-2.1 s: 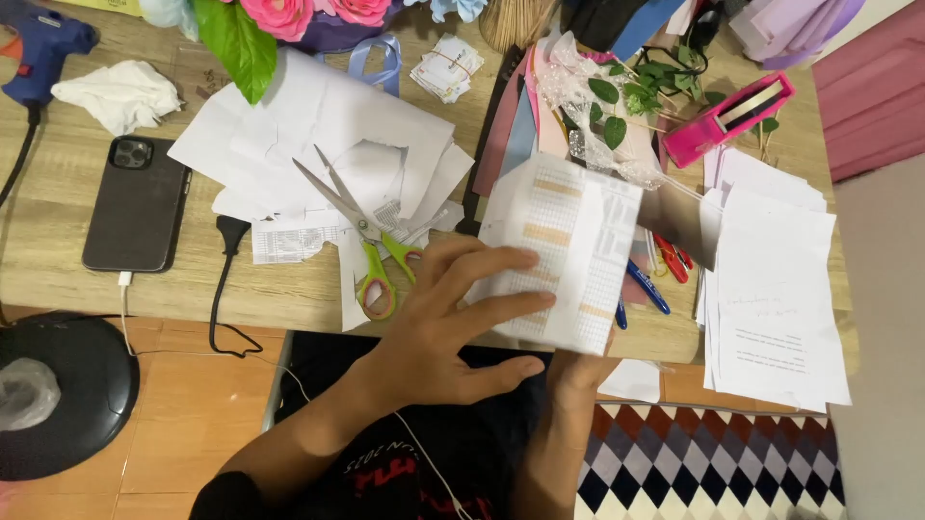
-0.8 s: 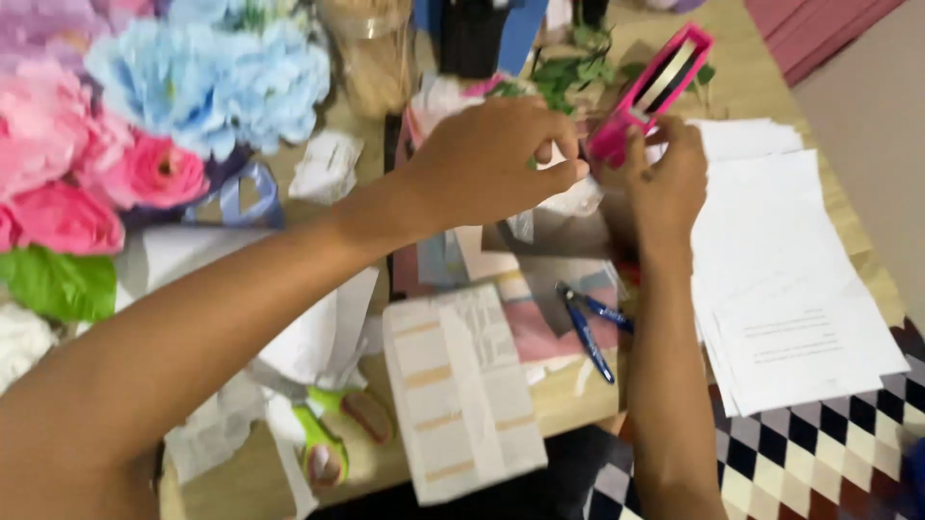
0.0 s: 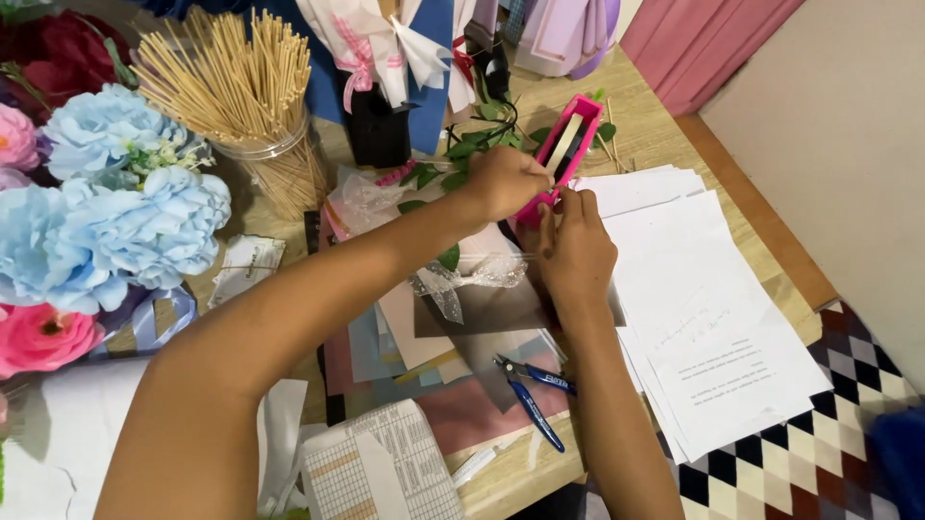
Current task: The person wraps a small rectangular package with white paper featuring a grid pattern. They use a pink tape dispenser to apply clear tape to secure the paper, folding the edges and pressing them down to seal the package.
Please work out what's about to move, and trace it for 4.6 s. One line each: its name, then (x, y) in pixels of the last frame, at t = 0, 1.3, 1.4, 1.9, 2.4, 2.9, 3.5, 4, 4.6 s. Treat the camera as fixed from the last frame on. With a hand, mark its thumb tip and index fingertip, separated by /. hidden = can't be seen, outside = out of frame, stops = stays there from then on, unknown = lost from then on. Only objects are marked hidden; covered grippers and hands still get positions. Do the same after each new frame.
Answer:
pink tape dispenser: (561, 156) (559, 162) (562, 164) (566, 161) (558, 168) (558, 167) (536, 213) stops
strip of clear tape: hidden (506, 186) (505, 188) (529, 216) (516, 251) (494, 198) (485, 235) outside outside
left hand: (554, 183)/(552, 175) (486, 210)/(471, 207) (481, 189)/(470, 185) (544, 217)/(525, 230) (512, 265)/(499, 273) (449, 218)/(446, 219) (431, 229)/(378, 274) outside outside
right hand: (547, 205)/(559, 195) (544, 208)/(560, 199) (543, 207)/(559, 200) (541, 208)/(556, 200) (540, 209)/(556, 200) (545, 207)/(558, 200) (545, 233)/(533, 230) outside outside

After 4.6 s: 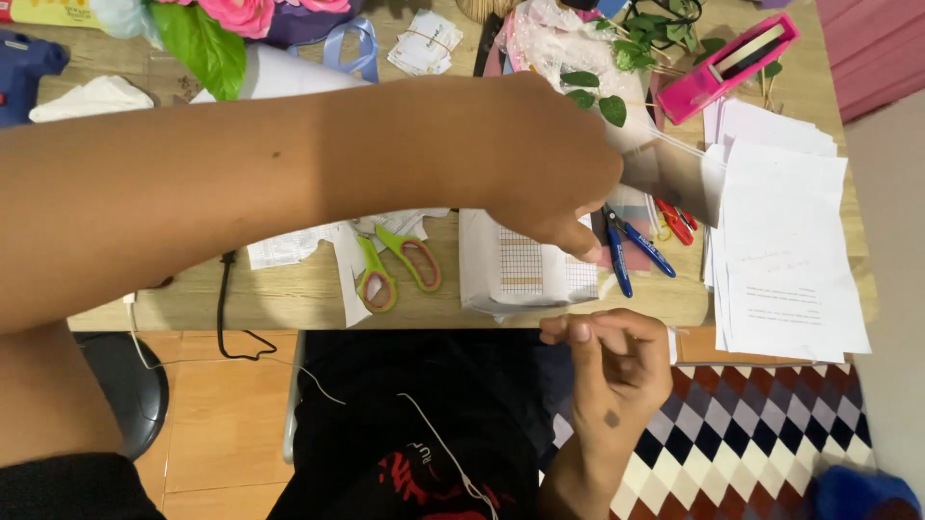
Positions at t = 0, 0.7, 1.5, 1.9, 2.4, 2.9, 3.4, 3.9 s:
strip of clear tape: (588, 286) (574, 275) (567, 300) (567, 326) (566, 264) (572, 266) stops
left hand: (602, 258)/(523, 202) (579, 239)/(533, 217) (538, 270)/(488, 270) (519, 296)/(461, 245) (573, 215)/(526, 180) (567, 222)/(514, 202) (565, 204)/(525, 159) (560, 209)/(529, 166)
right hand: (580, 320)/(593, 322) (588, 316)/(615, 328) (609, 335)/(638, 354) (622, 350)/(658, 369) (578, 316)/(614, 330) (583, 320)/(620, 332) (575, 315)/(609, 327) (578, 318)/(612, 330)

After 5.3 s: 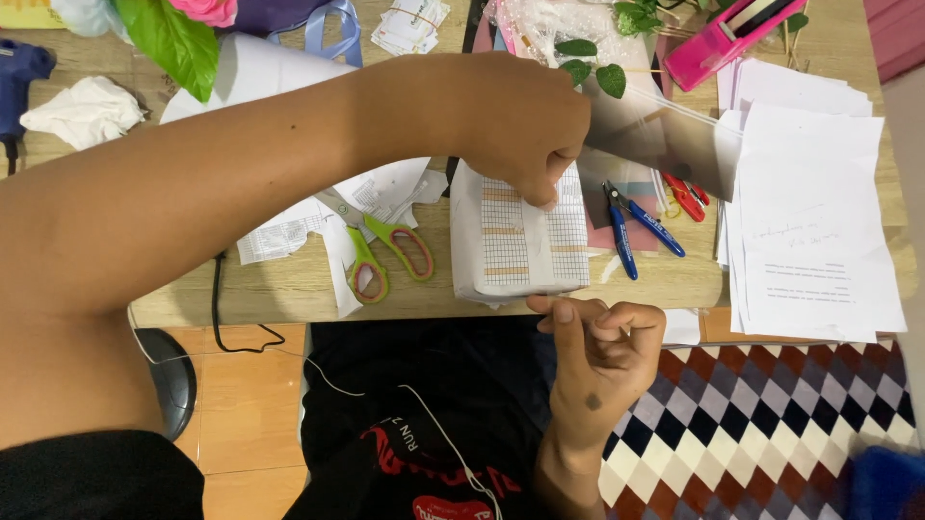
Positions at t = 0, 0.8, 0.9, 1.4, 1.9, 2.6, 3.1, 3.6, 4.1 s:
package wrapped in grid paper: (520, 225) (520, 225) (520, 225) (524, 216) (516, 210) (522, 219) (516, 213) (530, 211) (518, 204)
pink tape dispenser: (730, 36) (730, 36) (730, 36) (730, 36) (730, 36) (730, 36) (730, 36) (730, 36) (758, 0)
left hand: (537, 198)/(513, 189) (547, 203)/(527, 153) (547, 203)/(525, 154) (545, 193)/(529, 153) (551, 333)/(546, 306) (532, 186)/(528, 191) (503, 223)/(477, 163) (532, 272)/(554, 144) (682, 37)/(664, 40)
right hand: (570, 306)/(602, 328) (562, 307)/(587, 327) (559, 306)/(585, 323) (552, 295)/(569, 308) (554, 307)/(590, 274) (548, 299)/(555, 277) (531, 302)/(570, 261) (619, 271)/(606, 271) (721, 49)/(720, 49)

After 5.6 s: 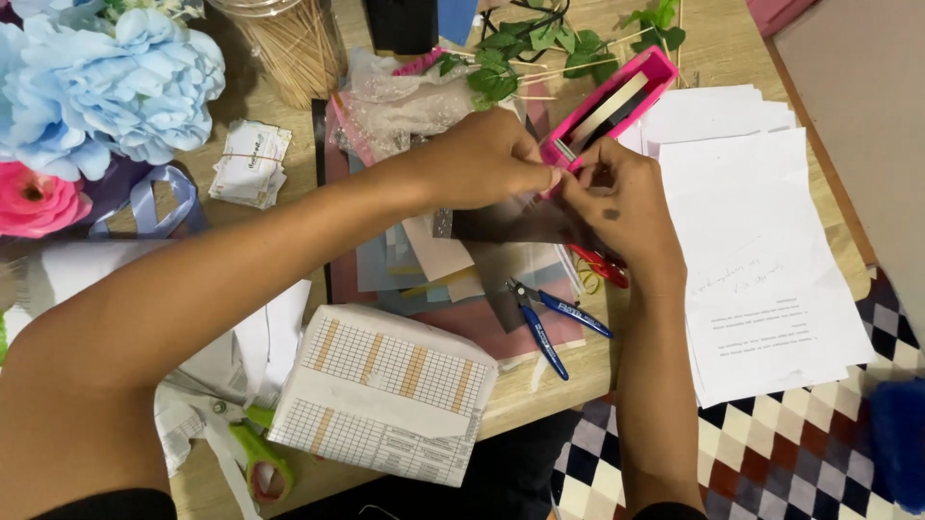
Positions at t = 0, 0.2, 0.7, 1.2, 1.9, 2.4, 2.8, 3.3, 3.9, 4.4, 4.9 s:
pink tape dispenser: (607, 113) (593, 119) (594, 120) (578, 172) stops
strip of clear tape: hidden (538, 183) (520, 169) (490, 290) outside outside outside outside outside (433, 465) (443, 442)
left hand: (545, 181)/(533, 197) (524, 213)/(509, 223) (487, 189)/(469, 187) (465, 296)/(402, 311) outside outside outside outside outside (389, 450)/(282, 452) (405, 430)/(325, 387)
right hand: (561, 180)/(578, 178) (560, 179)/(575, 175) (558, 179)/(575, 172) (507, 365)/(531, 259) outside outside outside outside outside (481, 470)/(504, 400) (488, 453)/(519, 415)

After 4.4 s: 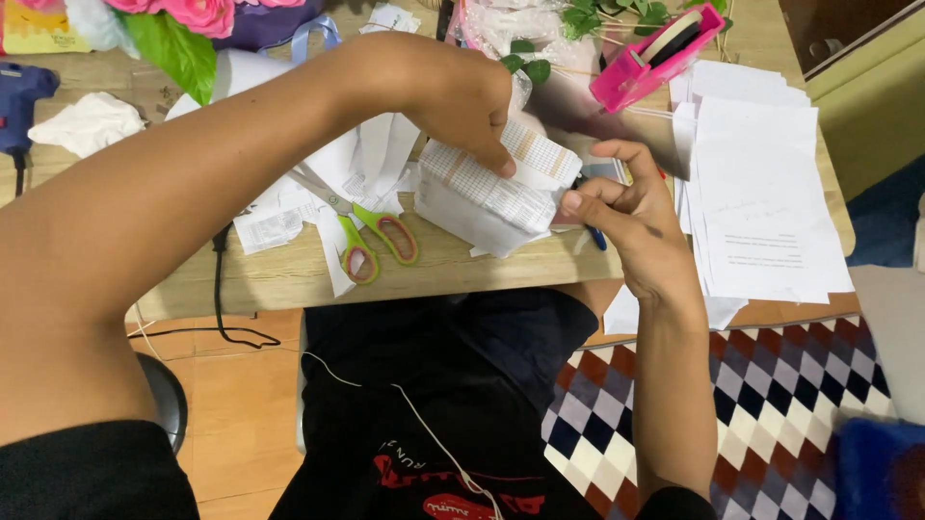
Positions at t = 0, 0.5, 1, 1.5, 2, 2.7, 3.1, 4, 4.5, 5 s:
package wrapped in grid paper: (494, 181) (494, 181) (488, 187) (488, 172) (493, 155) stops
pink tape dispenser: (656, 59) (656, 59) (656, 59) (656, 59) (660, 47) (648, 47) (654, 37) (642, 45) stops
strip of clear tape: hidden hidden hidden hidden hidden hidden hidden (577, 55) (613, 43) (584, 101)
left hand: (509, 173)/(451, 136) (510, 185)/(462, 139) (484, 170)/(462, 146) (511, 237)/(536, 200) (595, 207)/(580, 146) (636, 60)/(612, 51) (613, 79)/(582, 63) (535, 48)/(520, 39) (593, 72)/(558, 22) (561, 137)/(544, 138)
right hand: (569, 200)/(593, 157) (569, 206)/(598, 179) (562, 216)/(591, 198) (555, 225)/(570, 226) (632, 73)/(644, 56) (609, 78)/(626, 92) stops

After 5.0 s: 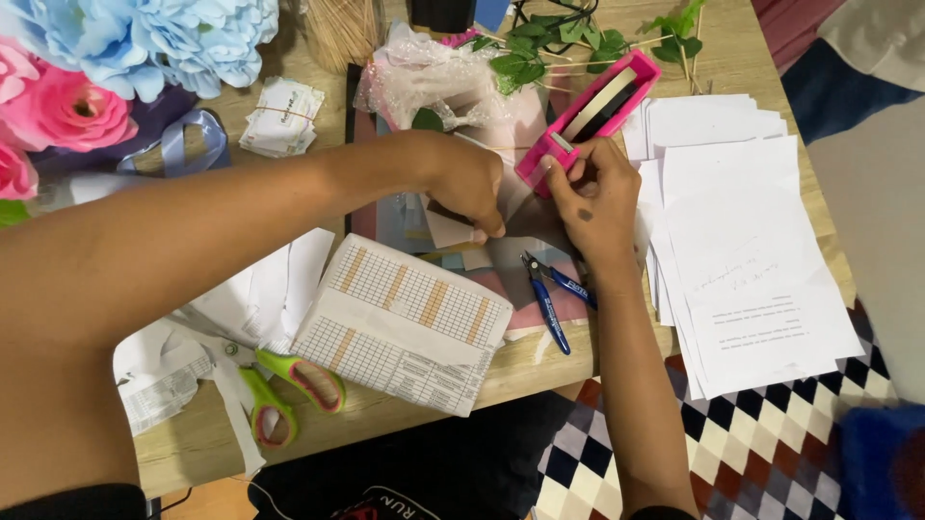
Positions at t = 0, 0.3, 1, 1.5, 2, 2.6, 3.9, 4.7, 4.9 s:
package wrapped in grid paper: (402, 325) (402, 325) (402, 325) (402, 325) (402, 325) (402, 325) (402, 325) (402, 325) (412, 303)
strip of clear tape: (520, 195) (515, 179) (484, 198) (437, 232) (369, 167) (446, 455) (463, 403) (458, 377) (461, 357)
translucent zip bag: (520, 209) (520, 209) (520, 209) (491, 194) (436, 191) (438, 259) stops
left hand: (498, 241)/(478, 240) (474, 213)/(459, 214) (481, 200)/(412, 223) (416, 193)/(354, 216) (346, 136)/(282, 157) outside/(419, 492) (429, 468)/(430, 482) (428, 457)/(437, 468) (430, 452)/(439, 464)
right hand: (545, 156)/(568, 168) (544, 156)/(567, 170) (542, 159)/(598, 145) (455, 235)/(470, 212) (453, 248)/(448, 222) (546, 511)/(529, 338) (501, 341)/(501, 345) (500, 316)/(495, 317) (494, 278)/(487, 264)

